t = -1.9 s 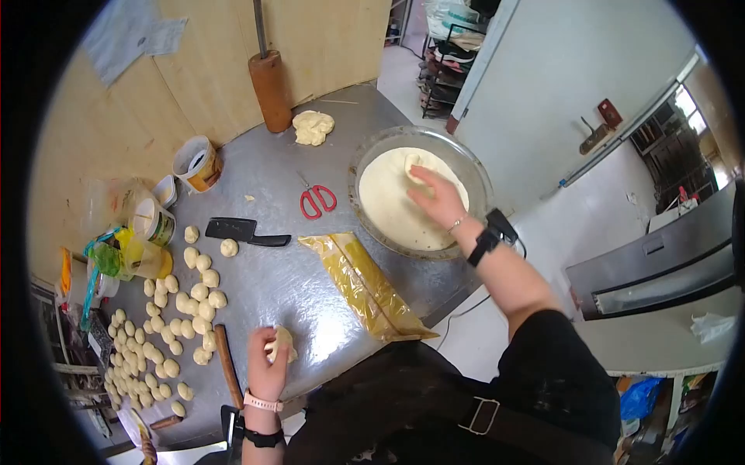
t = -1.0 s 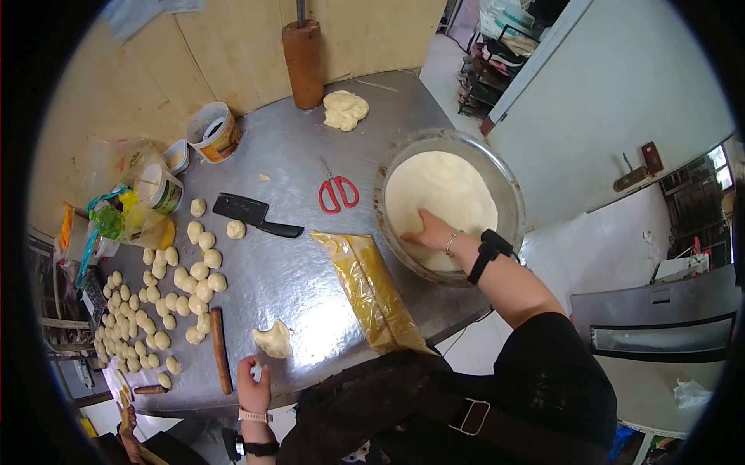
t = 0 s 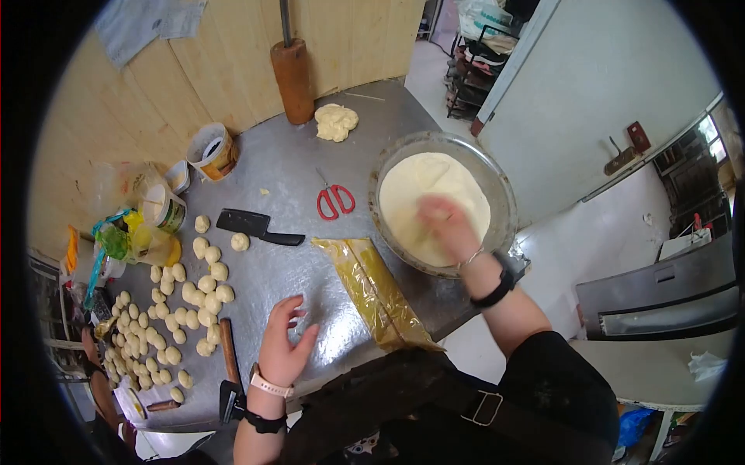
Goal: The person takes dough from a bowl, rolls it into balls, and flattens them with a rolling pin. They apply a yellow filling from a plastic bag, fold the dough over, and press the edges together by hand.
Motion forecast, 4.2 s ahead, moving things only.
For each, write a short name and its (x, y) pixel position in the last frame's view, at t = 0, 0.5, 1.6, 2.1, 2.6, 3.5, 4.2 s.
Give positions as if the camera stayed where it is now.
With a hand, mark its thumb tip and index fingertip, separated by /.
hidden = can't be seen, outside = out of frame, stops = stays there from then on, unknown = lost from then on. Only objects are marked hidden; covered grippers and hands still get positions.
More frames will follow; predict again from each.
wooden rolling pin: (231, 357) (231, 357) (231, 357) (231, 357) (231, 357) (231, 357) (296, 349)
folded dough piece: (428, 216) (433, 211) (446, 179) (446, 201) (459, 198) hidden hidden
left hand: (314, 332)/(301, 301) (295, 358)/(290, 347) (300, 344)/(296, 335) (450, 201)/(431, 201) (450, 176)/(439, 188) (304, 348)/(278, 325) (290, 359)/(288, 346)
right hand: (420, 214)/(416, 203) (417, 218)/(424, 205) (436, 188)/(444, 176) (434, 215)/(436, 191) (457, 189)/(448, 184) (477, 202)/(474, 177) (306, 365)/(292, 339)

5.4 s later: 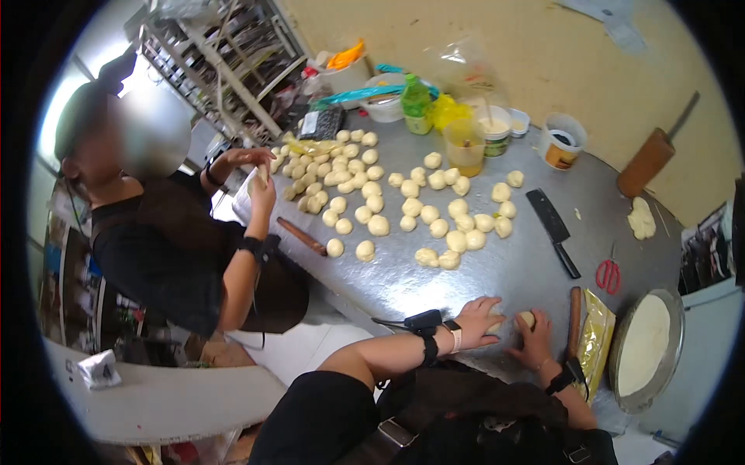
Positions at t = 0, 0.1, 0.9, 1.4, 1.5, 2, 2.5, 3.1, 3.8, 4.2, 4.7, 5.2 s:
wooden rolling pin: (574, 325) (574, 325) (574, 325) (574, 325) (574, 325) (574, 325) (574, 325) (574, 325) (574, 325) (574, 325) (513, 326) (533, 276)
folded dough piece: hidden hidden (652, 362) (643, 349) (641, 345) (632, 333) (629, 331) (658, 364) stops
small dough piece: (494, 325) (499, 323) (494, 323) (491, 322) (491, 322) (491, 322) (491, 322) (493, 326) (503, 311) (491, 320) (497, 304) (497, 304)
small dough piece: (526, 319) (524, 322) (524, 322) (525, 322) (525, 322) (525, 322) (525, 322) (525, 322) (532, 321) (523, 336) (528, 320) (528, 320)
left hand: (495, 336)/(505, 314) (508, 327)/(513, 306) (485, 345)/(493, 324) (467, 339)/(476, 322) (469, 341)/(477, 326) (466, 336)/(472, 324) (475, 341)/(481, 329) (495, 334)/(494, 319) (498, 318)/(518, 301) (511, 339)/(519, 308) (501, 330)/(521, 304) (540, 234)/(542, 216)
right hand: (520, 339)/(529, 319) (519, 342)/(532, 322) (516, 367)/(522, 358) (648, 356)/(652, 358) (641, 349)/(645, 348) (628, 334)/(634, 329) (632, 332)/(632, 332) (598, 343)/(615, 323) (532, 331)/(536, 311) (507, 339)/(524, 309) (539, 345)/(546, 327) (567, 247)/(581, 235)

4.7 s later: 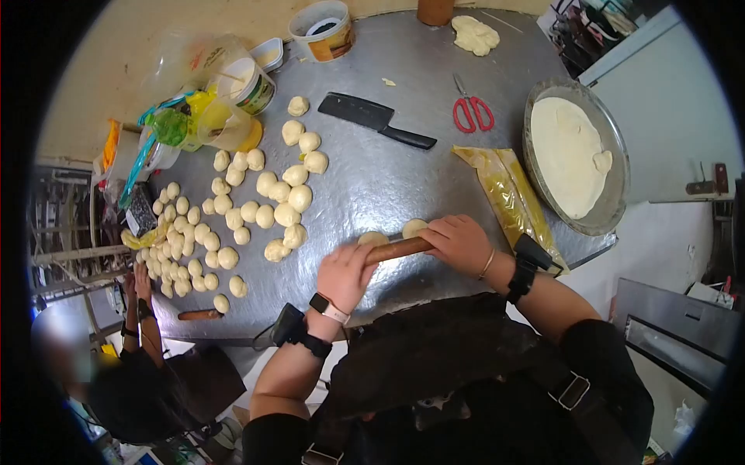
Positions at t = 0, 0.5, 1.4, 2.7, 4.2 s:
wooden rolling pin: (399, 248) (382, 184) (405, 269) (367, 162) (367, 162)
plastic bag of yellow filling: (510, 200) (510, 200) (510, 200) (502, 230) (476, 252)
left hand: (379, 273)/(373, 237) (346, 144)/(335, 126) (389, 284)/(374, 255) (339, 274)/(327, 256) (336, 273)/(325, 256)
right hand: (435, 253)/(426, 232) (387, 131)/(395, 107) (429, 269)/(437, 232) (468, 209)/(471, 183) (421, 228)/(436, 217)

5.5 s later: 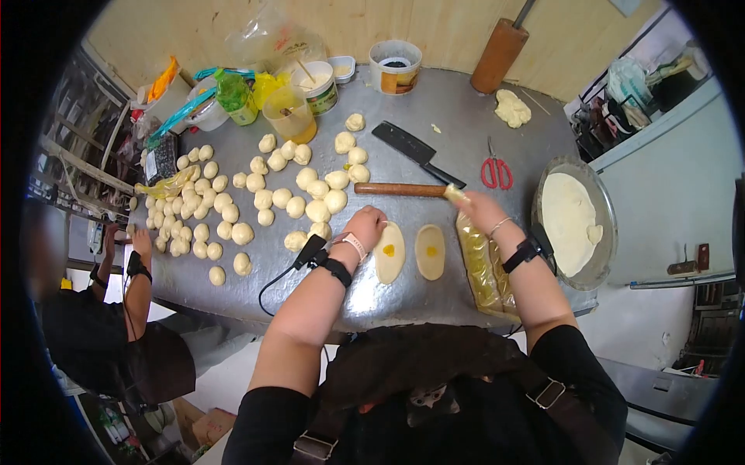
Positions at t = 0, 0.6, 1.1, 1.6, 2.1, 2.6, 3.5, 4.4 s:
plastic bag of yellow filling: (484, 258) (499, 240) stops
small dough piece: (389, 252) (390, 262) (392, 270) (395, 266) (395, 266) (411, 259) hidden (403, 267)
small dough piece: (431, 252) (431, 252) (431, 252) (432, 252) (433, 264) (435, 266) (441, 278) (550, 243)
left hand: (383, 223)/(383, 218) (383, 280)/(387, 272) (380, 288)/(381, 270) (417, 222)/(415, 225) (427, 301)/(428, 285) (422, 268)/(425, 254) (441, 260)/(434, 250) (392, 261)/(391, 257)
right hand: (456, 205)/(462, 199) (401, 282)/(401, 273) (402, 285)/(404, 266) (439, 231)/(436, 227) (438, 306)/(439, 285) (451, 279)/(447, 265) (456, 306)/(454, 285) (552, 249)/(552, 242)

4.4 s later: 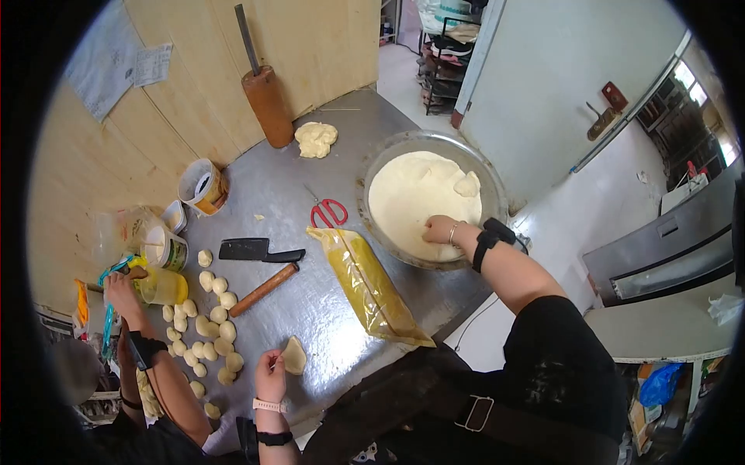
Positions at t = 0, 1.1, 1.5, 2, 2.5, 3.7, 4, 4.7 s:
plastic bag of yellow filling: (368, 287) (368, 287) (357, 276) (361, 264) stops
small dough piece: (293, 356) (303, 347) (294, 359) (337, 354) (411, 223) (425, 191) stops
small dough piece: (426, 230) (445, 181) (445, 181) (445, 181) (445, 181) hidden hidden hidden
small dough piece: hidden hidden hidden hidden (224, 330) (208, 309) (245, 354) (291, 363)
small dough piece: (228, 300) (228, 300) (228, 300) (228, 300) (228, 300) (228, 300) (220, 287) (316, 350)
left hand: (280, 358)/(279, 354) (327, 367)/(299, 336) (285, 361)/(268, 352) (347, 371)/(332, 352) (324, 372)/(318, 360) (233, 296)/(222, 296) (259, 360)/(247, 349) (297, 368)/(289, 353)
right hand: (427, 237)/(427, 229) (373, 314)/(367, 283) (362, 337)/(354, 320) (341, 358)/(328, 352) (414, 215)/(408, 201) (287, 254)/(279, 227) (219, 294)/(214, 282) (317, 361)/(303, 355)

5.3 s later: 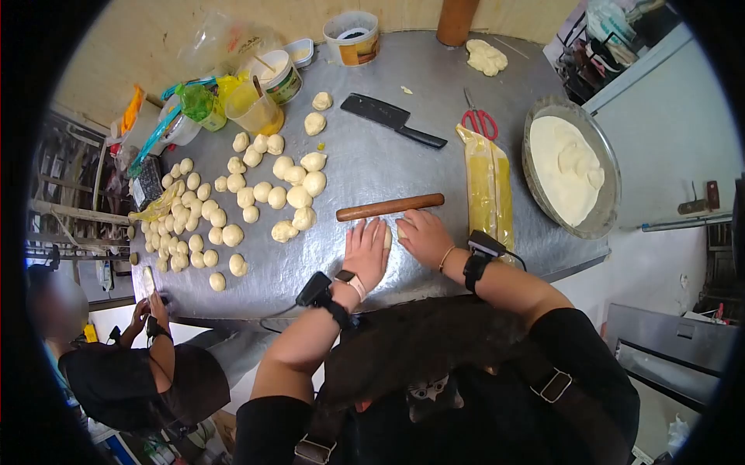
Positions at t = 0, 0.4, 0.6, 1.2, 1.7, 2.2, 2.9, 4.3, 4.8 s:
wooden rolling pin: (390, 207) (386, 196) (392, 217) (386, 161) (396, 218) (414, 282) (381, 137) stops
plastic bag of yellow filling: (488, 192) (488, 192) (488, 192) (488, 192) (488, 192) (488, 192) (479, 210) (473, 251) (462, 248)
left hand: (387, 252)/(382, 222) (363, 216)/(358, 189) (358, 237)/(357, 210) (369, 161)/(367, 146) (374, 200)/(356, 177) (389, 301)/(384, 270) (336, 178)/(335, 166) (336, 271)/(329, 254) (337, 270)/(330, 253)
right hand: (402, 240)/(400, 220) (417, 204)/(415, 180) (431, 220)/(422, 194) (398, 170)/(399, 152) (407, 186)/(413, 160) (437, 291)/(436, 259) (463, 131)/(480, 113) (416, 229)/(428, 224) (400, 227)/(411, 223)

